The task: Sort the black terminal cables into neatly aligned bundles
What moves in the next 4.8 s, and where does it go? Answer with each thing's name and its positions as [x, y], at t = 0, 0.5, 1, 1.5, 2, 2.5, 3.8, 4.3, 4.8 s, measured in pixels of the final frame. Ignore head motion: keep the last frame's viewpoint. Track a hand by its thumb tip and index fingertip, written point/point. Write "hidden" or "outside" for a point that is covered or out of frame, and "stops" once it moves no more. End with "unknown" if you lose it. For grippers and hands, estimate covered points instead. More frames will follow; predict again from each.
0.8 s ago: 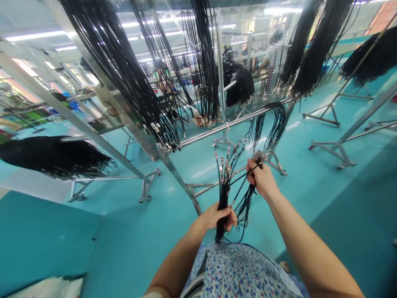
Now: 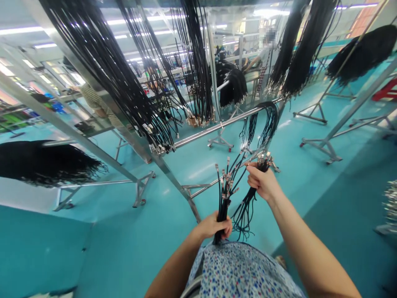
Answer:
loose bunch of black terminal cables: [223, 209] [225, 212] [225, 213] [225, 211] [227, 210] [205, 200] [219, 195] [216, 198] [219, 199]
aligned bundle of black terminal cables: [249, 197] [249, 201] [246, 197] [245, 202] [245, 198] [280, 204] [235, 202] [243, 194] [239, 195]
left hand: [232, 222]/[225, 232] [232, 224]/[231, 235] [233, 225]/[231, 234] [233, 222]/[230, 233] [233, 222]/[233, 232] [212, 195]/[212, 205] [229, 195]/[232, 200] [225, 203]/[229, 211] [229, 201]/[231, 203]
right hand: [247, 167]/[248, 165] [246, 171]/[248, 174] [247, 164]/[251, 167] [240, 174]/[243, 178] [244, 168]/[245, 170] [294, 171]/[301, 184] [228, 176]/[228, 180] [240, 165]/[238, 164] [238, 164]/[239, 169]

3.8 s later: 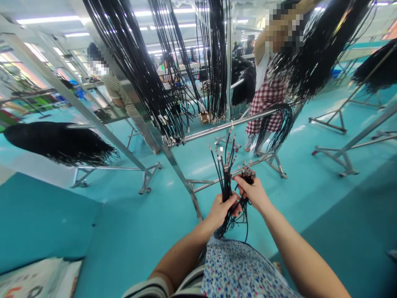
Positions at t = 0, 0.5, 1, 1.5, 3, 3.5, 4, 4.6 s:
loose bunch of black terminal cables: [226, 192] [222, 195] [225, 197] [229, 200] [227, 188] [229, 191] [225, 193] [228, 194]
aligned bundle of black terminal cables: [242, 201] [251, 194] [246, 195] [252, 194] [258, 192] [241, 204] [246, 208] [245, 207]
left hand: [236, 194]/[238, 199] [231, 201]/[234, 210] [235, 200]/[237, 202] [241, 200]/[238, 193] [241, 189]/[245, 196] [240, 193]/[242, 202] [236, 188]/[240, 197] [239, 191]/[241, 203]
right hand: [237, 175]/[236, 178] [251, 166]/[249, 164] [249, 164]/[249, 169] [255, 162]/[256, 170] [270, 159]/[273, 171] [234, 180]/[239, 182] [239, 185]/[248, 193] [238, 181]/[239, 182]

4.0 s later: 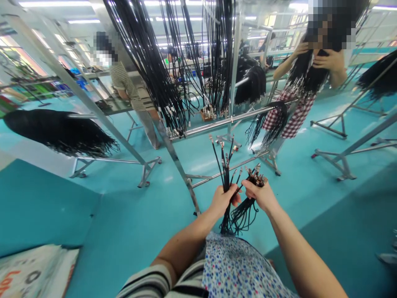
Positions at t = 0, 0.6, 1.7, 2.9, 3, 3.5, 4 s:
loose bunch of black terminal cables: [226, 189] [230, 190] [231, 191] [232, 186] [227, 183] [223, 188] [230, 199]
aligned bundle of black terminal cables: [247, 204] [246, 203] [241, 203] [249, 204] [250, 204] [261, 195] [258, 192]
left hand: [238, 184]/[241, 193] [241, 188]/[242, 199] [243, 193]/[239, 200] [240, 182]/[240, 183] [234, 177]/[235, 180] [231, 187]/[229, 196] [239, 202]/[235, 208]
right hand: [241, 181]/[250, 189] [241, 177]/[241, 179] [233, 175]/[240, 181] [249, 176]/[248, 178] [251, 176]/[251, 180] [270, 166]/[273, 171] [263, 162]/[266, 169]

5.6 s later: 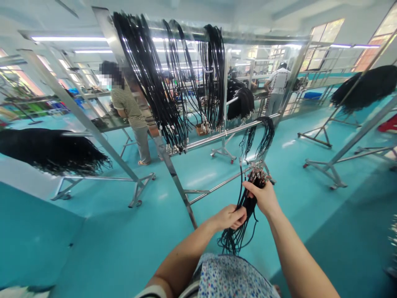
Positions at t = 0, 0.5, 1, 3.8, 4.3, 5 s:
left hand: [247, 208]/[242, 222] [238, 204]/[241, 215] [249, 221]/[241, 227] unknown

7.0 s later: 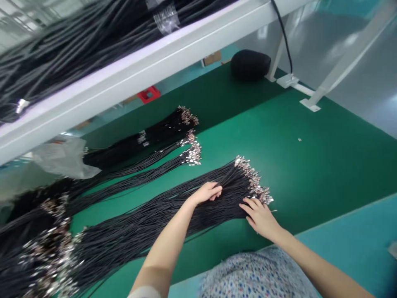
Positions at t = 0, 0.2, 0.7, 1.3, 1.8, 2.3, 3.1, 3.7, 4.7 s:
small bunch of black terminal cables: [214, 190] [204, 199] [195, 231] [199, 230] [196, 236] [193, 257] [191, 204] [203, 203] [210, 205]
left hand: [222, 188]/[219, 194] [216, 195]/[212, 205] [212, 222]/[213, 232] [212, 221]/[214, 223] [213, 226]/[220, 234] [225, 259]/[229, 253] [208, 187]/[211, 191] [223, 186]/[227, 192] [229, 190]/[227, 193]
right hand: [248, 213]/[239, 205] [233, 204]/[227, 190] [228, 196]/[220, 193] [238, 204]/[232, 200] [227, 208]/[225, 198] [212, 245]/[210, 246] [235, 184]/[235, 185] [221, 203]/[216, 201] [253, 195]/[249, 192]

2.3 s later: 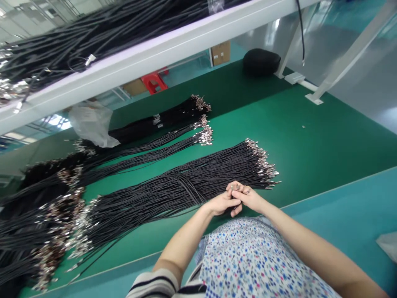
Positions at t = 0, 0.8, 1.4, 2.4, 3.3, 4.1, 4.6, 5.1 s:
small bunch of black terminal cables: [214, 204] [211, 164] [222, 165] [226, 169] [230, 175] [223, 169] [224, 165] [225, 166]
left hand: [243, 202]/[244, 203] [228, 150]/[229, 156] [240, 150]/[242, 157] [244, 157]/[241, 162] [252, 165]/[251, 165] [240, 156]/[237, 163] [243, 152]/[242, 156] [245, 153]/[242, 157]
right hand: [231, 193]/[228, 197] [246, 159]/[245, 160] [237, 166]/[231, 166] [262, 169]/[258, 167] [262, 160]/[255, 152] [261, 164]/[256, 161] [252, 165]/[252, 166] [250, 164]/[249, 166]

